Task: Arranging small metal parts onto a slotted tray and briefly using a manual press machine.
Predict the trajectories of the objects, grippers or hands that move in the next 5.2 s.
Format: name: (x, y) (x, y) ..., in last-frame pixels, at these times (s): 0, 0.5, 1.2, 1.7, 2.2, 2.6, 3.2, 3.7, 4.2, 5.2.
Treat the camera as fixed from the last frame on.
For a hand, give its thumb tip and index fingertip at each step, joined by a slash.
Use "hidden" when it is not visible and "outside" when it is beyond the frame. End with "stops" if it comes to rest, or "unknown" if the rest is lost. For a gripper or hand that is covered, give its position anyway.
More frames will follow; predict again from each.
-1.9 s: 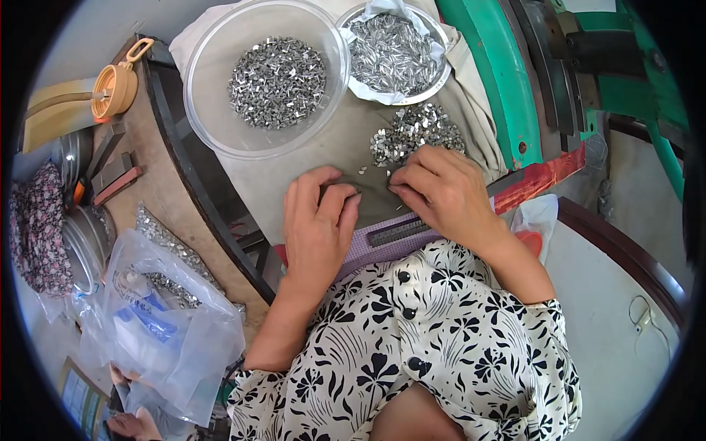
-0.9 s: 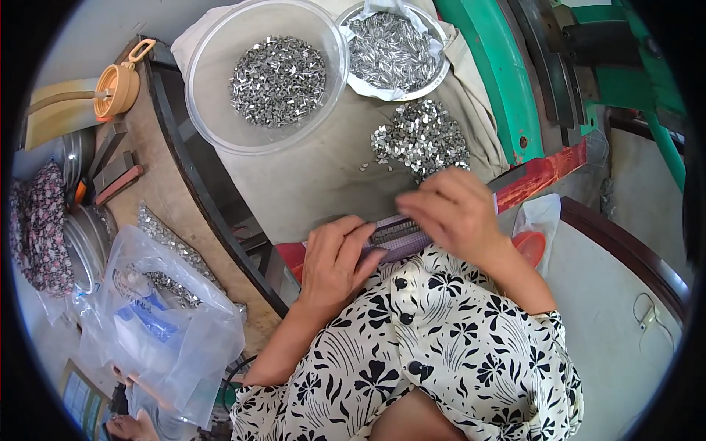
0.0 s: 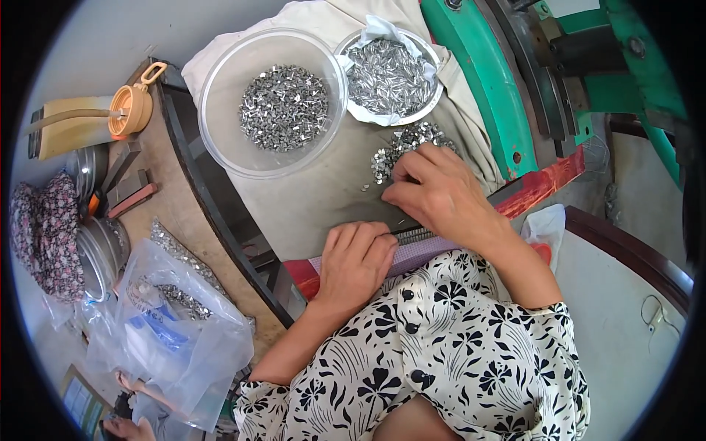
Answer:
left hand: (390, 250)/(390, 240) (367, 229)/(364, 215) (361, 229)/(358, 220) (386, 251)/(383, 242) (357, 206)/(354, 191) (358, 211)/(356, 203) (365, 193)/(365, 182) (363, 192)/(358, 185) (385, 252)/(388, 245) (392, 249)/(390, 239)
right hand: (401, 202)/(398, 195) (411, 238)/(413, 229) (377, 188)/(372, 180) (382, 188)/(380, 180) (407, 208)/(405, 199) (421, 206)/(409, 197) (413, 209)/(406, 200) (417, 210)/(422, 203) (414, 208)/(415, 197) (419, 213)/(420, 205)

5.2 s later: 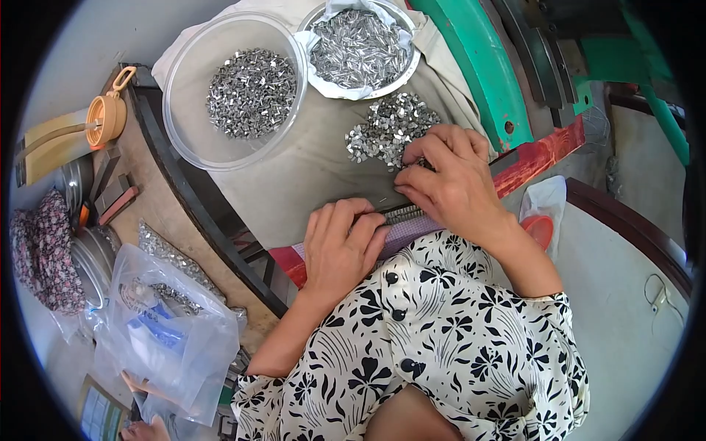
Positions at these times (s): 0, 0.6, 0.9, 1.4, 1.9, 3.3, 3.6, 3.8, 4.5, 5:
left hand: (380, 230)/(376, 220) (382, 225)/(382, 216) (373, 235)/(366, 216) (377, 230)/(381, 219) (336, 204)/(336, 192) (336, 208)/(333, 202) (340, 211)/(338, 201) (359, 228)/(356, 219) (379, 233)/(375, 219) (381, 227)/(379, 218)
right hand: (406, 191)/(405, 182) (414, 219)/(416, 209) (397, 178)/(396, 168) (401, 177)/(401, 169) (408, 187)/(407, 179) (412, 201)/(412, 195) (413, 222)/(411, 214) (401, 207)/(398, 200) (398, 206)/(400, 199) (390, 107)/(389, 98)

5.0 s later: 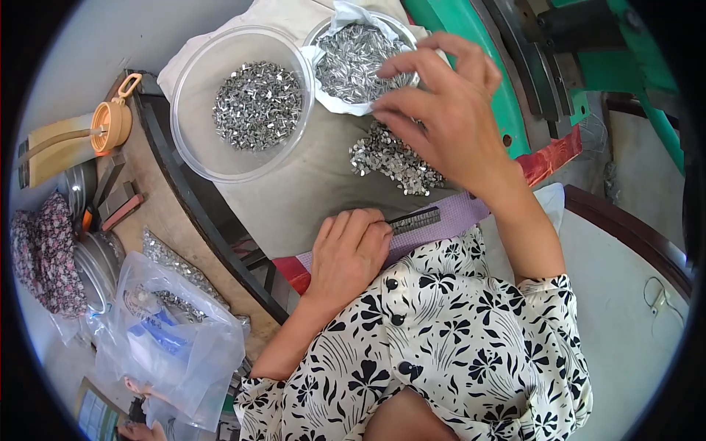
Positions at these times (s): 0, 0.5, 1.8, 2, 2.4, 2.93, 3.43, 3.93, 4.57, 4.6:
dark slotted metal tray: (406, 223) (395, 228) (395, 228) (397, 225) (396, 229) (385, 231) (390, 231) (377, 235) stops
left hand: (383, 238)/(381, 229) (340, 207)/(338, 197) (386, 243)/(383, 226) (382, 245)/(380, 226) (380, 248)/(376, 229) (378, 247)/(372, 233) (380, 244)/(377, 232) (354, 191)/(349, 178) (348, 204)/(345, 194) (349, 201)/(345, 191)
right hand: (392, 122)/(392, 113) (398, 192)/(394, 182) (412, 234)/(410, 226) (415, 236)/(412, 229) (393, 187)/(391, 178) (406, 230)/(403, 223) (394, 200)/(388, 192) (407, 199)/(401, 190) (388, 197)/(389, 191) (391, 197)/(392, 191)

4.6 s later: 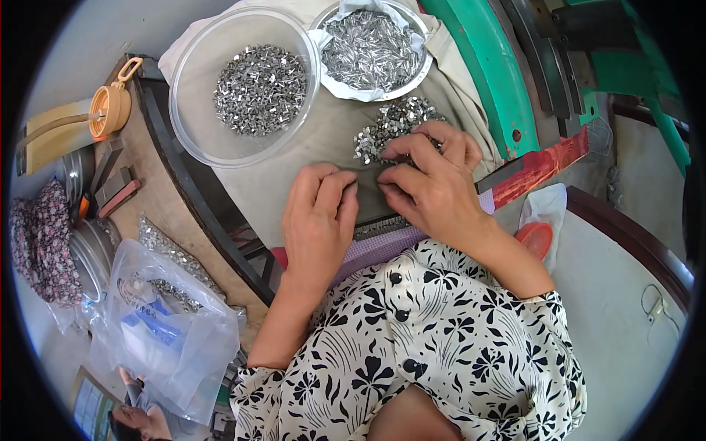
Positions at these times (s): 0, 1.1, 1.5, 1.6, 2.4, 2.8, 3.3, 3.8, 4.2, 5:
dark slotted metal tray: (379, 228) (404, 218) (392, 224) (393, 222) (382, 226) (379, 227) (384, 225) (388, 224) (387, 224) (381, 227)
left hand: (351, 191)/(348, 181) (394, 238)/(393, 218) (374, 242)/(373, 223) (381, 246)/(379, 229) (354, 198)/(351, 192) (346, 215)/(347, 202) (373, 238)/(372, 225) (379, 239)/(382, 228) (381, 241)/(377, 224) (371, 241)/(366, 227)
right hand: (394, 188)/(396, 182) (426, 218)/(426, 210) (385, 182)/(383, 176) (388, 180)/(390, 173) (418, 229)/(416, 221) (412, 198)/(409, 190) (397, 186)/(395, 181) (405, 188)/(401, 181) (407, 193)/(410, 185) (378, 198)/(374, 191)

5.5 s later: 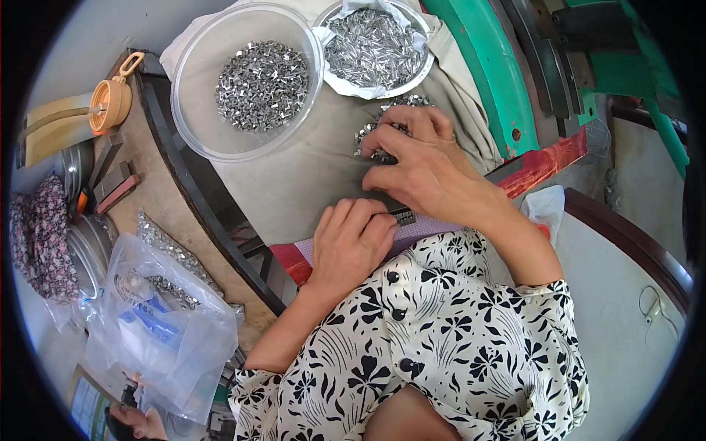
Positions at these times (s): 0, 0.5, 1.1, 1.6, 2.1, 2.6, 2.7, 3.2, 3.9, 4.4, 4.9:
dark slotted metal tray: (390, 222) (383, 223) (369, 229) (398, 218) (389, 221) (385, 221) (388, 220) (398, 214) stops
thin silver pin: hidden hidden hidden hidden hidden hidden hidden hidden hidden (359, 61) (372, 76)
left hand: (389, 231)/(388, 222) (364, 211)/(358, 207) (348, 196)/(345, 187) (387, 231)/(382, 222) (378, 238)/(372, 225) (372, 237)/(369, 225) (373, 239)/(369, 223) (371, 235)/(371, 214) (379, 226)/(380, 214) (359, 231)/(356, 218) (360, 231)/(362, 222)
right hand: (388, 187)/(383, 184) (386, 189)/(384, 183) (406, 236)/(405, 227) (419, 228)/(416, 218) (411, 233)/(407, 222) (406, 234)/(402, 227) (410, 234)/(408, 222) (429, 222)/(428, 204) (416, 208)/(416, 202) (372, 70)/(369, 52) (384, 81)/(383, 73)

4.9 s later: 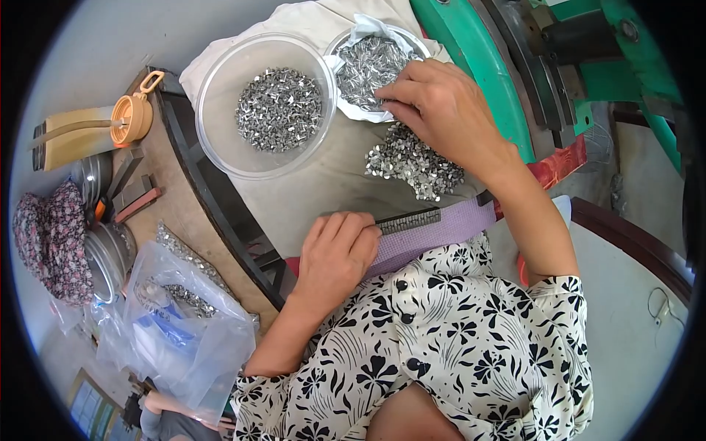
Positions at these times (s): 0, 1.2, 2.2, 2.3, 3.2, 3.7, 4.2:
dark slotted metal tray: (406, 223) (385, 231) (381, 232) (390, 229) (402, 226) stops
pinch of thin silver pins: hidden hidden hidden hidden (342, 94) (376, 79) (391, 76)
thin silver pin: (379, 100) (384, 221) (379, 232) hidden hidden hidden hidden
left hand: (371, 245)/(372, 236) (374, 246)/(367, 227) (371, 247)/(366, 228) (368, 248)/(364, 230) (357, 210)/(354, 199) (359, 129)/(350, 99) (384, 88)/(380, 77)
right hand: (390, 105)/(389, 98) (397, 217)/(396, 209) (399, 234)/(390, 228) (410, 207)/(404, 198) (361, 99)/(357, 91) (375, 81)/(374, 75) (394, 69)/(384, 74)

